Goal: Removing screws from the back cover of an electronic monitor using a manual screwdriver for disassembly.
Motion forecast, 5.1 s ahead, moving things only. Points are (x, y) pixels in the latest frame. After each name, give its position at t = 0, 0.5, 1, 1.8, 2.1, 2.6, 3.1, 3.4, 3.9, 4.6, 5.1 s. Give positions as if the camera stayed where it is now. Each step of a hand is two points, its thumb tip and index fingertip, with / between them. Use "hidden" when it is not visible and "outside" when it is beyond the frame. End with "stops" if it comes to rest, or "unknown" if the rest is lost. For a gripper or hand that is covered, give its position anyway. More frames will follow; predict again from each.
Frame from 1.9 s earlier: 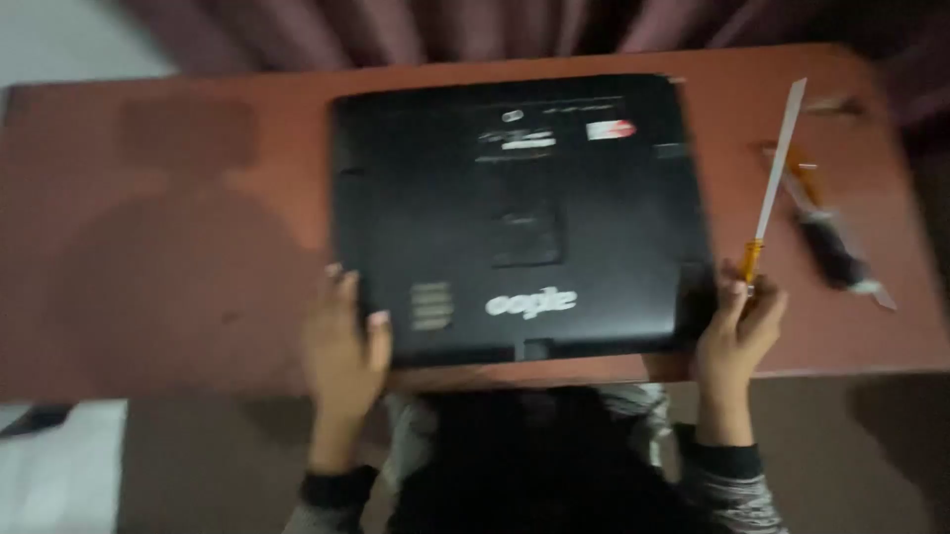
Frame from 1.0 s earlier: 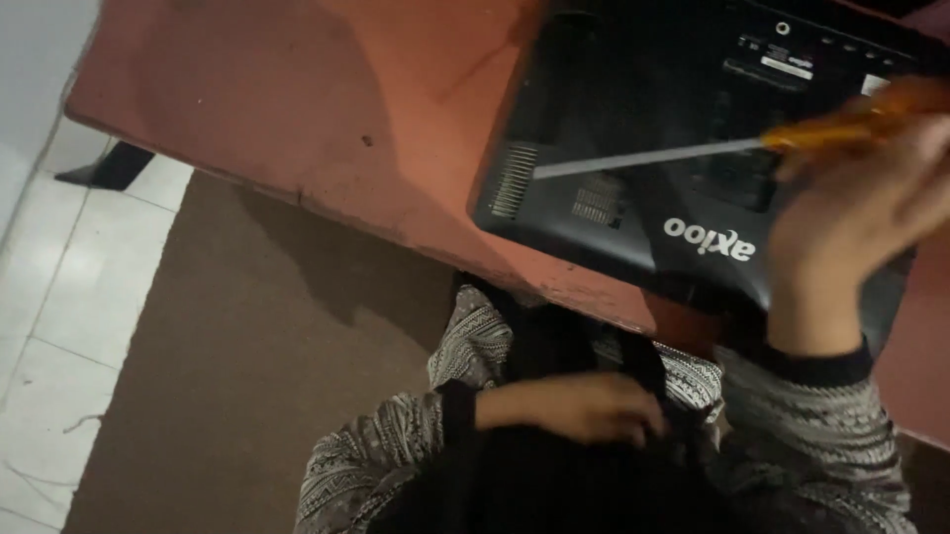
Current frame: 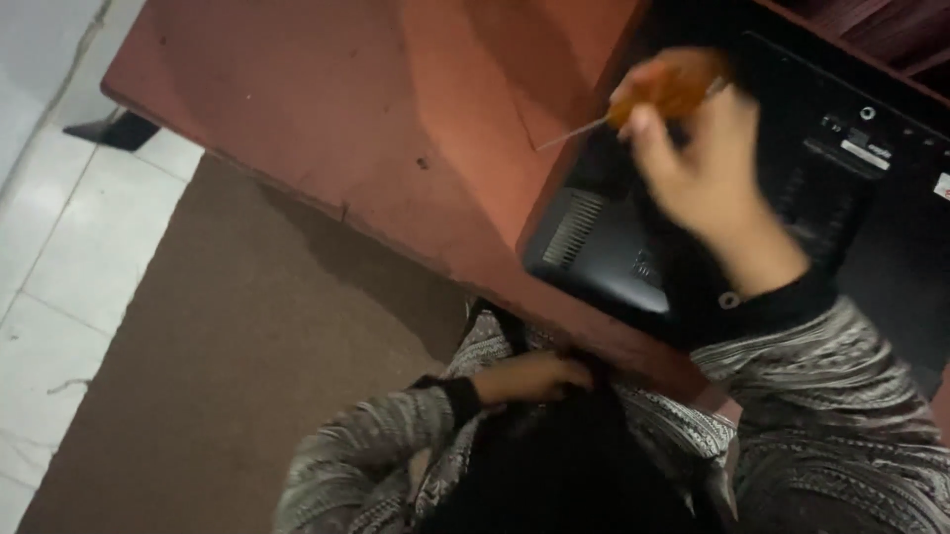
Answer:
black Axioo monitor: (819, 215) (819, 215) (819, 215) (819, 215) (819, 215) (839, 220) (831, 216) (832, 218) (883, 218) (858, 233) (930, 238)
long screwdriver with orange handle: (623, 114) (610, 95) (737, 98) hidden hidden outside outside outside (928, 385) outside outside
left hand: (559, 395)/(592, 391) (504, 346)/(532, 318) (420, 164)/(409, 161) (467, 154)/(460, 155) (582, 166)/(586, 171) (616, 154)/(617, 157) (630, 162)/(615, 163) (620, 180)/(600, 184) (559, 204)/(558, 200) (723, 412)/(716, 412) (791, 472)/(798, 464)
right hand: (639, 104)/(641, 80) (564, 95)/(543, 121) (700, 86)/(658, 87) unknown

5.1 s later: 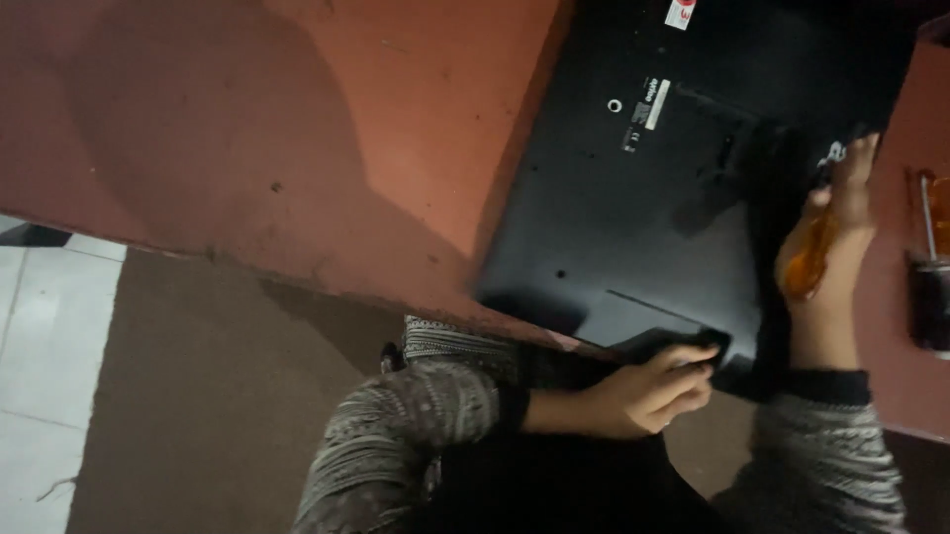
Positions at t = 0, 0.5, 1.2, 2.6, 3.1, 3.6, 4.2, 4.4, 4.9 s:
long screwdriver with orange handle: (824, 223) (794, 262) (728, 347) (618, 293) (574, 309) (568, 294) (589, 283) (575, 289) (558, 310)
left hand: (697, 400)/(705, 390) (606, 400)/(608, 395) (519, 319)/(520, 317) (515, 298)/(512, 295) (487, 289)/(499, 278) (526, 290)/(518, 294) (495, 279)/(503, 278) (503, 290)/(501, 280) (518, 295)/(514, 307)

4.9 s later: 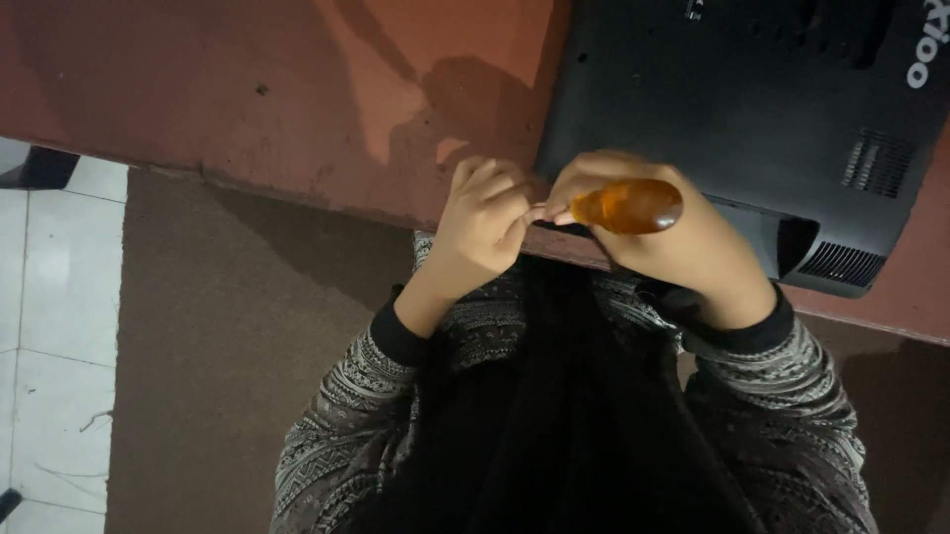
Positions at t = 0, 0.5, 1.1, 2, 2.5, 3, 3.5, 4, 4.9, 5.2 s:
long screwdriver with orange handle: (591, 209) (590, 221) (610, 234) (599, 168) (608, 201) (604, 179) (600, 206) (617, 216) (593, 191) (595, 206)
left hand: (543, 198)/(538, 213) (546, 203)/(546, 220) (550, 211)/(570, 186) (579, 191)/(592, 180) (625, 236)/(609, 184) (599, 202)/(622, 165) (585, 176)/(624, 209) (602, 236)/(636, 210) (560, 207)/(620, 208) (573, 215)/(630, 173)
right hand: (561, 212)/(566, 221) (560, 247)/(554, 204) (581, 305)/(690, 232) (619, 216)/(654, 87) (576, 194)/(686, 191) (736, 149)/(644, 123) (644, 291)/(615, 169) (595, 274)/(643, 196) (637, 273)/(624, 151) (616, 239)/(654, 190)

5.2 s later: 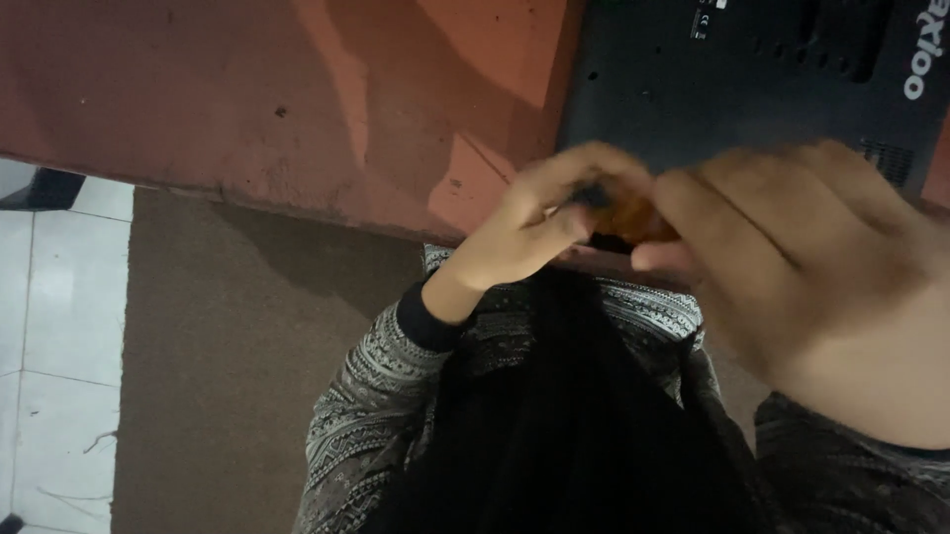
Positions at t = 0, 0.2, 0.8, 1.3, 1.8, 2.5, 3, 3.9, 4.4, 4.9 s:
long screwdriver with orange handle: (616, 217) (615, 229) (630, 213) (613, 240) (755, 223) (741, 13) (710, 11) (839, 172) (836, 171) (829, 162)
left hand: (594, 226)/(645, 185) (599, 247)/(631, 219) (615, 249)/(627, 208) (566, 224)/(588, 173) (286, 120)/(267, 114) (280, 111)/(277, 113) (249, 113)/(256, 110) (599, 192)/(601, 181) (601, 193)/(604, 182) (604, 198)/(603, 171)
right hand: (640, 247)/(674, 200) (602, 262)/(731, 250) (577, 227)/(728, 231) (559, 237)/(553, 214) (602, 169)/(596, 174) (614, 47)/(607, 63) (603, 52)/(609, 79) (647, 181)/(633, 186) stops

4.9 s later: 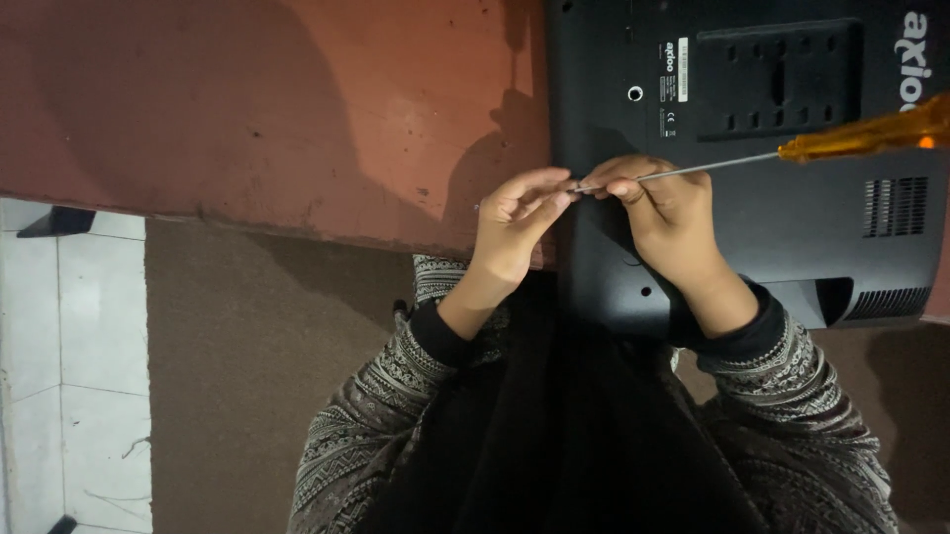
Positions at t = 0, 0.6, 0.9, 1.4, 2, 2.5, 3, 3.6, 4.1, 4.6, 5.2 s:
long screwdriver with orange handle: (787, 151) (706, 159) (680, 141) (619, 144) (645, 167) (657, 167) (646, 187) (661, 202) (643, 204) (651, 195) (634, 182)
left hand: (568, 198)/(567, 170) (517, 184)/(516, 153) (567, 171)/(572, 136) (613, 167)/(605, 160) (634, 190)/(630, 161) (637, 202)/(636, 173) (623, 186)/(625, 214) (628, 193)/(631, 198) (626, 211)/(621, 208) (630, 197)/(622, 197) (619, 190)/(617, 197)
right hand: (605, 176)/(593, 182) (582, 184)/(585, 193) (575, 178)/(591, 191) (585, 180)/(601, 195) (596, 189)/(586, 191) (593, 196)/(588, 186) (752, 212)/(759, 99) (710, 273)/(764, 149) (721, 271)/(723, 114) (713, 269)/(783, 176) (746, 247)/(712, 112)

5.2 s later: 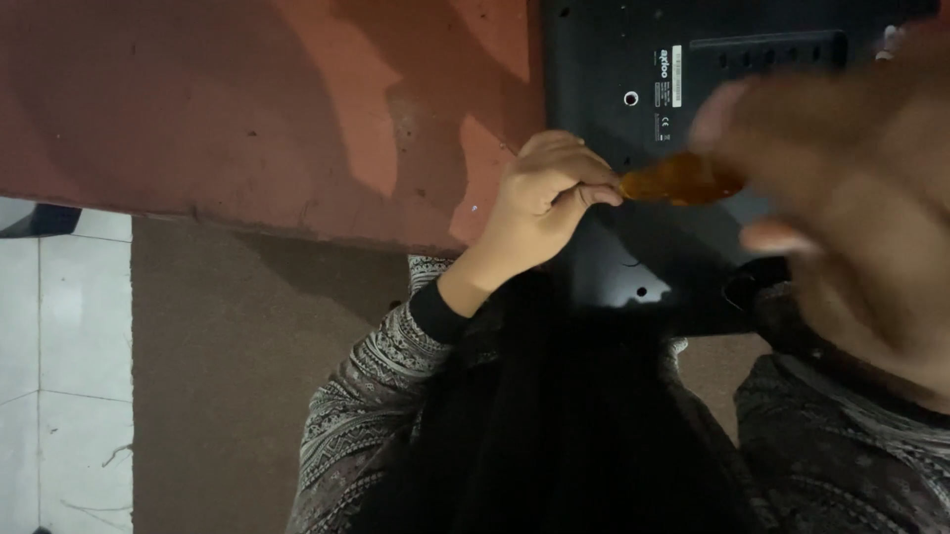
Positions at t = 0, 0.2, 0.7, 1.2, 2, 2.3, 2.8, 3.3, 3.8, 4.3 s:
long screwdriver with orange handle: (638, 185) (641, 190) (634, 198) (628, 167) (635, 163) (637, 187) (637, 179) (642, 173) (662, 177) (623, 219)
left hand: (621, 194)/(618, 201) (619, 199)/(631, 183) (616, 198)/(615, 209) (304, 140)/(311, 122) (235, 137)/(243, 125) (247, 152)/(253, 121) (264, 113)/(269, 91) (277, 145)/(289, 116) (466, 89)/(466, 78) outside
right hand: (752, 246)/(717, 118) (729, 196)/(699, 152) (711, 189)/(667, 203) (680, 186)/outside (696, 143)/(655, 96) (615, 228)/(743, 158) (659, 205)/(672, 125) (636, 183)/(700, 131) (649, 239)/(635, 179) (572, 206)/(575, 219)

